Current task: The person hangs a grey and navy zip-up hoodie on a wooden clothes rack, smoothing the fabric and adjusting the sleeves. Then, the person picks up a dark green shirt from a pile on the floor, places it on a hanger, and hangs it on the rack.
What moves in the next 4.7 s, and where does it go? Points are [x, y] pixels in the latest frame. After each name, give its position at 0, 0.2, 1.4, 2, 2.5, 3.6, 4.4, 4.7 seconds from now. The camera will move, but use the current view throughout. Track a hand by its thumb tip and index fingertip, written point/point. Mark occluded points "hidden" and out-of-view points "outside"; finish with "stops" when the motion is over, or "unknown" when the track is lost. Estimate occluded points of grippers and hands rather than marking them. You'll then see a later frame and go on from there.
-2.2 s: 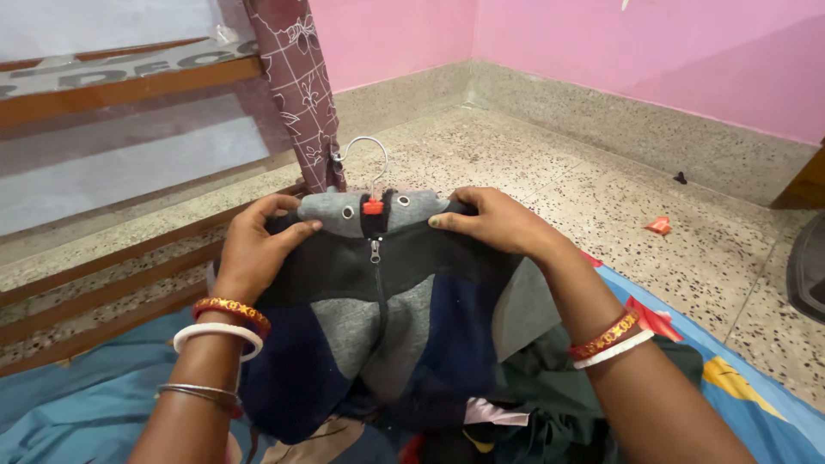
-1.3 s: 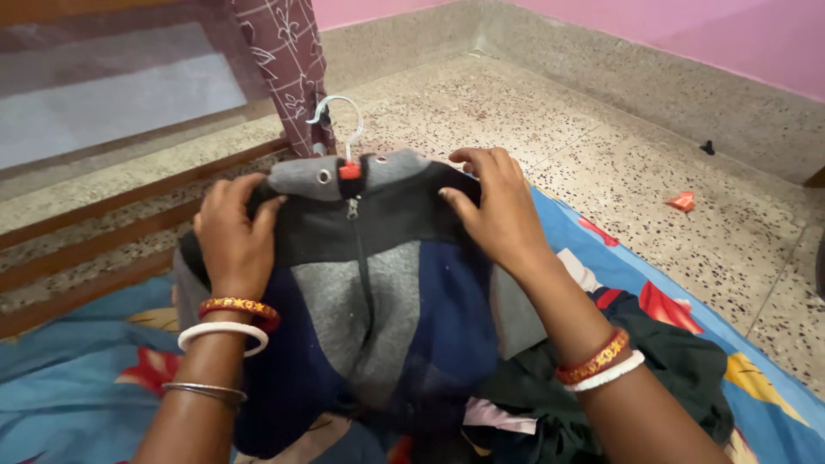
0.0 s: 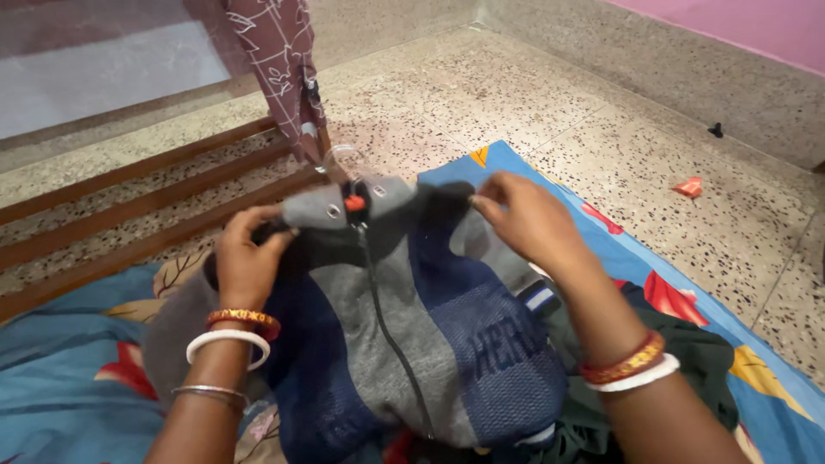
grey and navy zip-up hoodie with hanger: [384, 322] [394, 341] [379, 335] [380, 349] [378, 359] [385, 276] [373, 280] [374, 281]
left hand: [291, 235]/[278, 215] [317, 252]/[310, 231] [311, 234]/[313, 204] [328, 267]/[331, 241] [343, 279]/[334, 221] [274, 179]/[241, 89] [289, 180]/[269, 133] [294, 187]/[280, 149]
right hand: [479, 207]/[489, 202] [446, 194]/[455, 200] [438, 232]/[415, 188] [370, 268]/[368, 241] [374, 220]/[383, 214] [448, 154]/[447, 89] [450, 151]/[467, 80] [411, 195]/[424, 117]

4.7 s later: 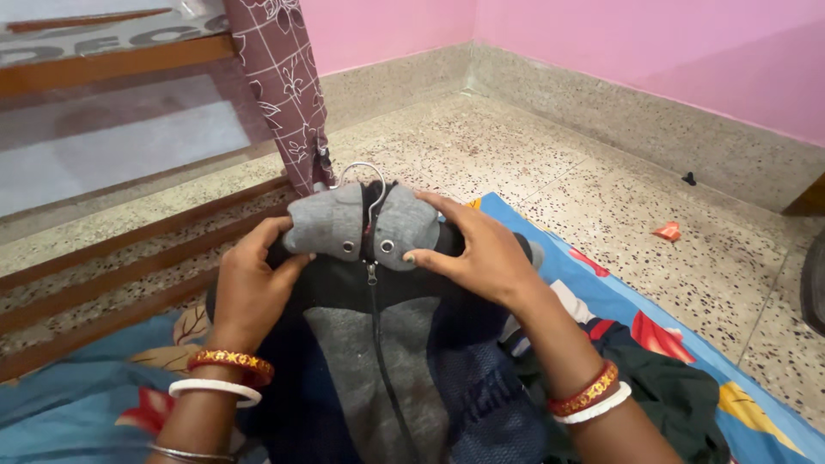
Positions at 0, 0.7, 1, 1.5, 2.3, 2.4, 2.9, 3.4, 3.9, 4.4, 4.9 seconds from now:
grey and navy zip-up hoodie with hanger: [380, 342] [385, 292] [382, 256] [326, 76] hidden hidden hidden hidden hidden hidden hidden
left hand: [307, 256]/[296, 223] [323, 211]/[308, 179] [321, 183]/[302, 147] [245, 33]/outside unknown
right hand: [413, 262]/[422, 193] [431, 208]/[433, 170] [432, 175]/[429, 137] [404, 17]/outside unknown

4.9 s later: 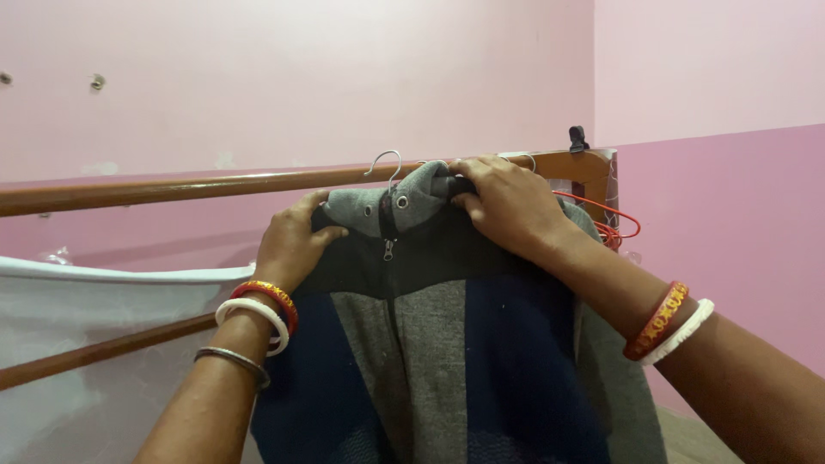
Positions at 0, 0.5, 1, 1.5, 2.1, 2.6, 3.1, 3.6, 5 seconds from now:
grey and navy zip-up hoodie with hanger: [415, 333] [424, 324] [444, 335] [444, 374] [426, 404] [425, 407] [411, 413] [422, 414] [426, 409]
left hand: [346, 231]/[328, 191] [359, 226]/[342, 196] [371, 235]/[353, 208] [334, 344]/[290, 304] [319, 436]/[271, 383] [289, 452]/[284, 439] [240, 448]/[227, 444] outside outside
right hand: [460, 198]/[454, 161] [465, 191]/[460, 165] [476, 222]/[473, 193] [472, 263]/[473, 197] [447, 396]/[440, 324] [458, 440]/[446, 361] [463, 436]/[443, 376] outside outside

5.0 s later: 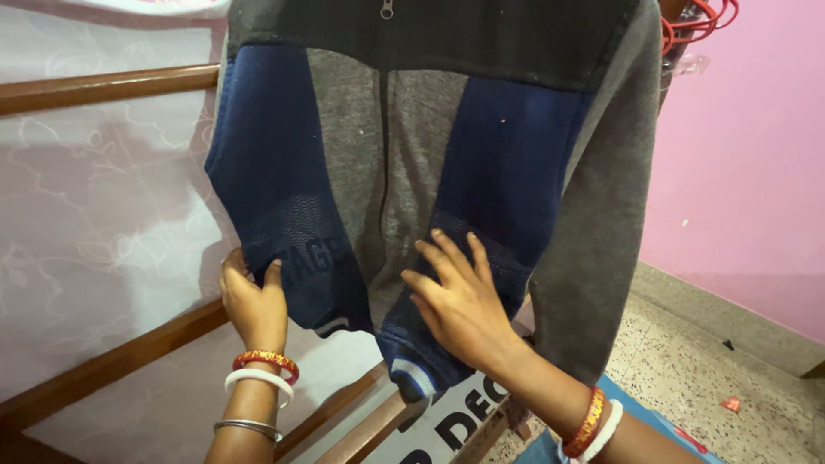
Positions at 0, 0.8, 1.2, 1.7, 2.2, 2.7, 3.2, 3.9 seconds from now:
grey and navy zip-up hoodie with hanger: [406, 161] [393, 159] [395, 152] [404, 147] [412, 152] [420, 138] [418, 117] [421, 114]
left hand: [276, 264]/[244, 253] [255, 288]/[248, 281] [257, 271]/[235, 275] [284, 271]/[274, 268] [281, 273]/[271, 273] [319, 203]/[297, 186] outside outside
right hand: [417, 299]/[408, 275] [480, 282]/[531, 224] [444, 312]/[466, 281] [487, 281]/[488, 269] [457, 291]/[470, 288] [455, 84]/[442, 52] outside outside

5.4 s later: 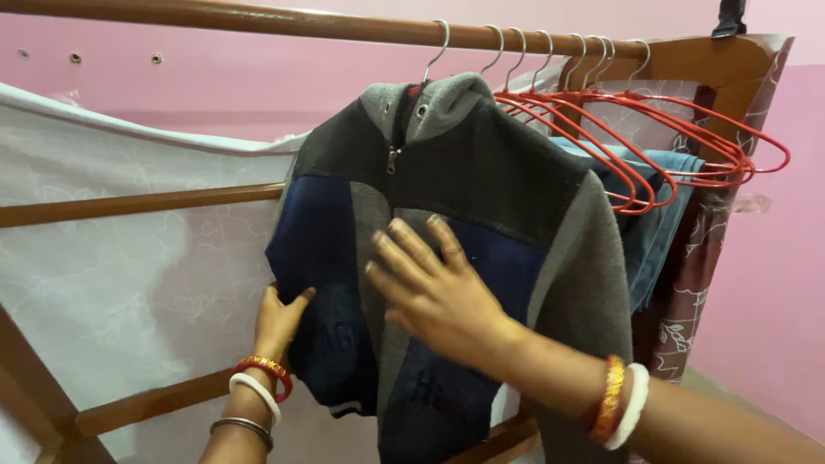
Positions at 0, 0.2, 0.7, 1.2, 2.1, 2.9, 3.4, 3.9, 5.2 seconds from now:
grey and navy zip-up hoodie with hanger: [419, 264] [417, 262] [404, 259] [389, 264] [397, 272] [398, 244] [403, 225] [401, 213] [382, 227]
left hand: [308, 290]/[288, 285] [268, 291]/[274, 290] [250, 299]/[242, 296] [298, 343]/[294, 339] [337, 338]/[322, 342] [334, 133]/[317, 144] [361, 72]/[329, 88] [357, 47]/[356, 44] [397, 241]/[366, 174]
right hand: [393, 318]/[372, 267] [401, 341]/[382, 297] [388, 356]/[365, 327] [364, 420]/[346, 405] [437, 366]/[403, 328] [457, 55]/[472, 62] [418, 51]/[440, 85] [435, 27]/[437, 39] [422, 186]/[411, 132]

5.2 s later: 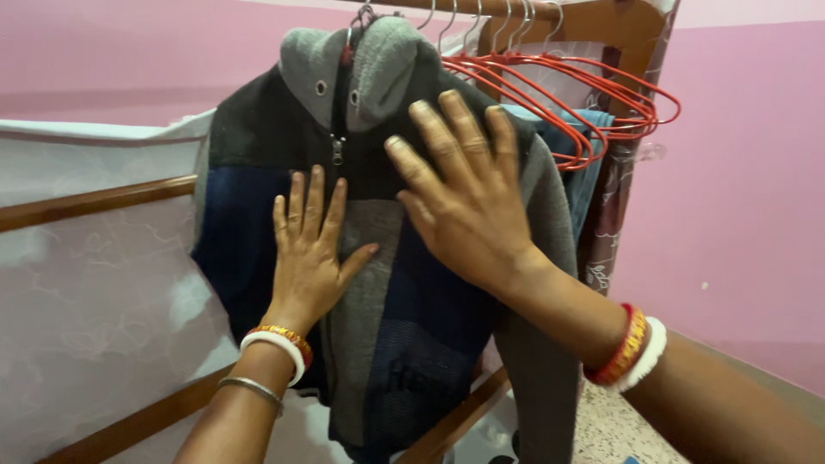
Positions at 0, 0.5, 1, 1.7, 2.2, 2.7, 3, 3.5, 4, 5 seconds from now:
grey and navy zip-up hoodie with hanger: [363, 238] [365, 245] [381, 276] [394, 251] [379, 273] [356, 277] [366, 287] [373, 279] [387, 285] [381, 281]
left hand: [376, 248]/[340, 180] [373, 261]/[337, 197] [389, 275]/[345, 215] [443, 316]/[407, 267] [467, 362]/[420, 301] [426, 389]/[391, 359] [413, 430]/[398, 412] outside/[435, 441] outside/[461, 455] outside
right hand: [406, 196]/[394, 142] [504, 167]/[545, 100] [510, 194]/[531, 134] [533, 338]/[521, 312] [521, 349]/[508, 340] [478, 406]/[477, 398] [474, 457]/[466, 444] outside outside outside/[465, 449]

